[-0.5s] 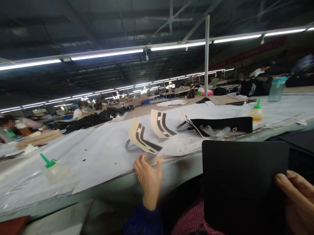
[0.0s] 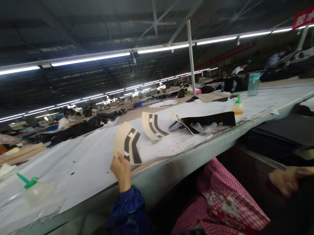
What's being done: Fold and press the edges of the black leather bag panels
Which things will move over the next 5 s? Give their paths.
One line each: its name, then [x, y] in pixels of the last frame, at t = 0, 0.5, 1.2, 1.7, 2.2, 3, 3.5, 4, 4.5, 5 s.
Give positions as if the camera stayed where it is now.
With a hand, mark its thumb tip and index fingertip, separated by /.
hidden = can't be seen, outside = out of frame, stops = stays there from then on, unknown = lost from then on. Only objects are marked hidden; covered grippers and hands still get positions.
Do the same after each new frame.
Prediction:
beige-backed bag panel with black strips and handle: [128, 144] [198, 171] [252, 186] [240, 184] [233, 184] [228, 185] [222, 184] [273, 197] [222, 186] [220, 183]
left hand: [125, 149]/[124, 150] [160, 170]/[162, 171] [226, 195]/[231, 187] [219, 196]/[226, 178] [225, 203]/[231, 181] unknown

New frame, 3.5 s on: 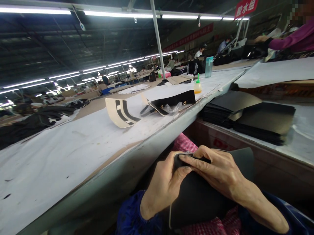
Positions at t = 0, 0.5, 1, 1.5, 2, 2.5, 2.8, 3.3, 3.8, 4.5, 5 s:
black leather panel: [204, 193] [204, 194] [204, 192] [204, 191] [207, 189] [208, 191] [207, 192] [204, 186] [200, 184] [197, 188] [202, 188]
beige-backed bag panel with black strips and handle: [180, 153] [213, 151] [180, 155] [179, 152] [181, 151] [184, 155] [184, 155] hidden hidden [198, 153] [189, 158]
left hand: [189, 165]/[189, 158] [191, 164]/[194, 158] [182, 158]/[191, 157] [186, 163]/[186, 155] [180, 163]/[182, 168] [182, 164]/[186, 174] [191, 170]/[188, 171] [186, 157]/[184, 155] [174, 156]/[176, 155] [173, 155]/[179, 154] [176, 163]/[185, 159]
right hand: [193, 163]/[181, 156] [193, 167]/[178, 157] [191, 161]/[182, 152] [189, 158]/[184, 152] [189, 156]/[184, 148] [184, 161]/[186, 162] [179, 157]/[187, 163] [185, 139]/[184, 148] [204, 155]/[198, 148] [195, 159]/[196, 162] [194, 158]/[196, 161]

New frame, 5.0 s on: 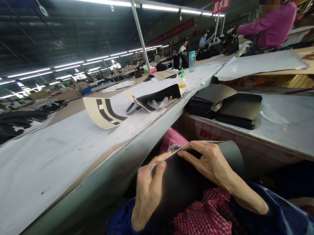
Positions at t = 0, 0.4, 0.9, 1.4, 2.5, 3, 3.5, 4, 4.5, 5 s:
black leather panel: [187, 179] [186, 179] [181, 178] [180, 179] [182, 184] [178, 176] [168, 165] [169, 160] [184, 167] [180, 145]
beige-backed bag panel with black strips and handle: [174, 152] [172, 151] [176, 148] [171, 154] [175, 154] [167, 150] [163, 139] [183, 132] [190, 132] [185, 121]
left hand: [162, 158]/[171, 153] [159, 155]/[168, 151] [154, 155]/[164, 152] [158, 155]/[169, 154] [159, 161]/[166, 157] [153, 160]/[157, 158] [157, 146]/[159, 141] [157, 155]/[161, 151] [165, 159]/[173, 148] [167, 141]/[166, 131]
right hand: [180, 151]/[182, 154] [177, 148]/[182, 153] [183, 149]/[186, 148] [184, 149]/[180, 145] [190, 146]/[186, 143] [180, 142]/[179, 144] [174, 140]/[170, 139] [204, 132]/[204, 136] [215, 127]/[217, 134] [210, 123]/[209, 126]

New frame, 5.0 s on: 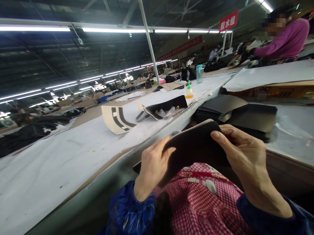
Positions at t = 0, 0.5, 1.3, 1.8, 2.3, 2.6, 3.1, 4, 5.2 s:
black leather panel: [184, 151] [179, 162] [178, 175] [171, 170] [165, 171] [172, 175] [181, 171] [197, 163] [199, 176]
beige-backed bag panel with black strips and handle: [189, 129] [186, 134] [179, 148] [178, 144] [175, 142] [177, 146] [183, 145] [203, 142] [203, 153]
left hand: [172, 147]/[171, 137] [170, 152]/[165, 147] [165, 158]/[166, 153] [161, 160]/[163, 155] [154, 158]/[154, 155] [160, 166]/[163, 158] [167, 165]/[170, 156] [185, 151]/[188, 152] [188, 164]/[193, 167]
right hand: [211, 132]/[211, 135] [202, 141]/[206, 142] [189, 163]/[190, 165] [198, 144]/[198, 142] [197, 147]/[194, 147] [199, 145]/[200, 147] [205, 143]/[208, 144] [228, 148]/[231, 155] [228, 153]/[235, 161]

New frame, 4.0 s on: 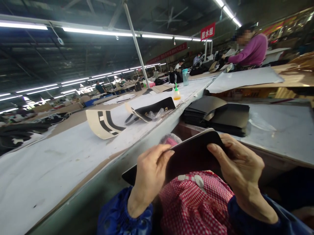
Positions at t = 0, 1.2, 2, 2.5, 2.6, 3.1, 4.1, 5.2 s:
black leather panel: [182, 160] [183, 172] [193, 168] [196, 161] [197, 163] [199, 171] [186, 180] hidden
beige-backed bag panel with black strips and handle: [186, 140] [186, 150] [193, 146] [197, 141] [198, 142] [197, 148] [203, 179] [166, 172]
left hand: [171, 150]/[174, 151] [174, 162]/[179, 164] [187, 155]/[190, 162] [195, 148]/[187, 146] [194, 148]/[185, 148] [194, 150]/[195, 157] [178, 140]/[181, 152] [154, 154]/[149, 140]
right hand: [207, 144]/[210, 150] [206, 148]/[212, 154] [207, 148]/[213, 156] [211, 145]/[214, 155] [212, 146]/[215, 156] [205, 154]/[208, 162] [198, 145]/[185, 141] [178, 149]/[185, 155]

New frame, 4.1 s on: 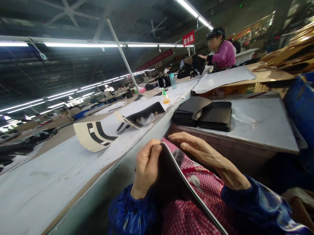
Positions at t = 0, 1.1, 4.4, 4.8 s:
beige-backed bag panel with black strips and handle: [184, 179] [154, 178] hidden hidden
left hand: [160, 145]/[164, 156] [142, 161]/[137, 148] [125, 157]/[126, 155] [139, 158]/[141, 157]
right hand: [180, 146]/[170, 144] [163, 153]/[172, 157] unknown

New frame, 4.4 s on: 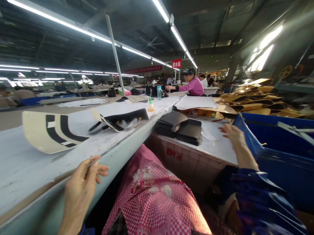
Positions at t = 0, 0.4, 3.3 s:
beige-backed bag panel with black strips and handle: [53, 133] [53, 133] [0, 165]
left hand: [100, 161]/[100, 159] [116, 164]/[117, 163] outside

